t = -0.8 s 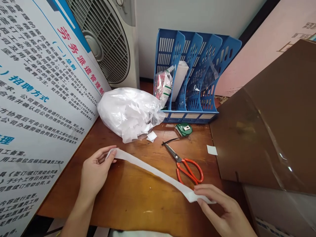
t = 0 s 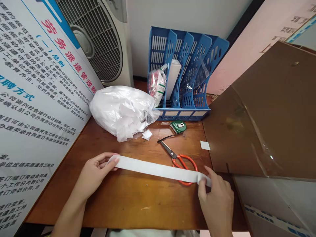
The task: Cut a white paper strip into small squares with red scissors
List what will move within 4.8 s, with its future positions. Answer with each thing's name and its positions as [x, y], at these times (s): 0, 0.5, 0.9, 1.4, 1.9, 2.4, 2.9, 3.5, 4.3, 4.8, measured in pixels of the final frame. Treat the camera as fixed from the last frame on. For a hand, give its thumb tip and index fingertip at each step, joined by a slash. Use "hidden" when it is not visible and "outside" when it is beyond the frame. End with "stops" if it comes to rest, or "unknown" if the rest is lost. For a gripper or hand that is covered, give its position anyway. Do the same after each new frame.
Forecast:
long white paper strip: [159, 170] [153, 171] [163, 171] [162, 173] [159, 160] [153, 145] [152, 167] [164, 167] [156, 167] [156, 169]
small white paper square: [205, 145] [205, 145] [205, 145] [205, 145] [205, 145] [203, 145] [201, 144] [157, 163] [156, 168] [162, 167]
left hand: [119, 158]/[117, 156] [106, 150]/[103, 146] [114, 155]/[113, 151] [109, 155]/[109, 159] [99, 155]/[99, 161] [127, 164]/[129, 156] [144, 166]/[145, 163] [156, 167]/[161, 163] stops
right hand: [205, 179]/[206, 168] [208, 191]/[204, 184] [211, 185]/[213, 181] [217, 187]/[215, 184] [225, 182]/[223, 175] [193, 133]/[192, 132] [201, 146]/[200, 142] [159, 176]/[154, 170] [160, 166]/[159, 164] [164, 165]/[162, 163]

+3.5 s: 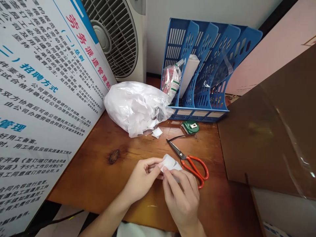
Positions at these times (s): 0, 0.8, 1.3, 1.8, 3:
long white paper strip: [174, 167] [166, 166] [166, 168] [163, 165] [176, 163]
small white paper square: [167, 163] [166, 168] [173, 167] [164, 168] [156, 175]
left hand: [167, 166]/[171, 163] [165, 168]/[172, 162] [166, 169]/[170, 163] [162, 170]/[170, 162] [159, 173]/[163, 167]
right hand: [168, 176]/[164, 169] [170, 166]/[169, 163] [174, 165]/[172, 163] [166, 168]/[167, 164] [156, 171]/[155, 166]

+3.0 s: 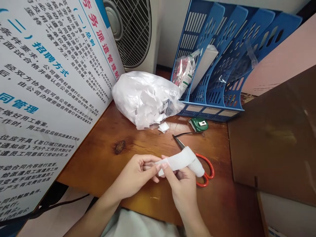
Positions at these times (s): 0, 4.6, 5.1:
long white paper strip: [184, 159] [160, 156] [157, 154]
small white paper square: [162, 169] [151, 165] [151, 164]
left hand: [166, 167]/[170, 162] [152, 162]/[156, 165] [153, 162]/[157, 163]

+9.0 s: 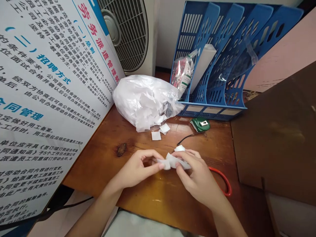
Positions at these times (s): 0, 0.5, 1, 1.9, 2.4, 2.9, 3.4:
long white paper strip: [179, 158] [179, 158] [177, 152] [173, 157] [171, 164] [170, 161] [170, 166]
small white paper square: [164, 164] [167, 164] [168, 164] [169, 160] [168, 160] [170, 159] [169, 163]
left hand: [165, 165]/[167, 165] [173, 169]/[169, 161] [172, 169]/[169, 163] [171, 166]/[170, 160] [170, 167]/[168, 159] [170, 162]/[168, 154] [170, 167]/[169, 161]
right hand: [178, 163]/[172, 160] [175, 166]/[171, 167] [174, 162]/[171, 164] [174, 156]/[171, 158] [173, 157]/[167, 155] [175, 158]/[170, 154] [173, 161]/[167, 158]

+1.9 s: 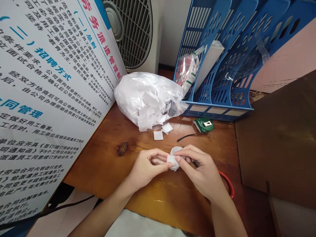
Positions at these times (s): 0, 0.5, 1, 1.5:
long white paper strip: [175, 158] [173, 165] [173, 162] [173, 167]

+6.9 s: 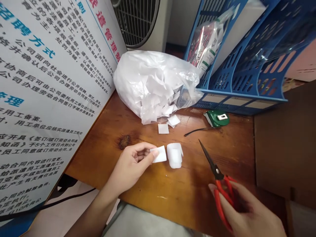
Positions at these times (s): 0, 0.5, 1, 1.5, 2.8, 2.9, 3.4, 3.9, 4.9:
long white paper strip: [175, 155] [175, 155] [172, 150] [178, 150] [199, 187] [205, 192] [212, 182] [193, 194] [198, 174]
red-handled scissors: [221, 181] [228, 172] stops
small white paper square: [159, 154] [166, 158] [175, 165] [203, 198] [172, 171] [175, 180] [168, 169] [169, 166] [119, 140]
small white paper square: [159, 155] [168, 159] [176, 167] [208, 203] [185, 134] stops
left hand: [159, 152]/[160, 155] [169, 155]/[167, 159] [177, 164]/[176, 167] [200, 196]/[199, 196] [193, 170]/[190, 174] [197, 180]/[189, 186] [191, 163]/[186, 160] [191, 163]/[181, 171] [128, 128]/[128, 135]
right hand: [212, 193]/[219, 188] [198, 158]/[199, 155] [181, 149]/[176, 151] [189, 154]/[188, 147] [226, 185]/[206, 174] [225, 185]/[208, 171] [216, 171]/[214, 152] [193, 184]/[199, 158] [254, 216]/[241, 208]

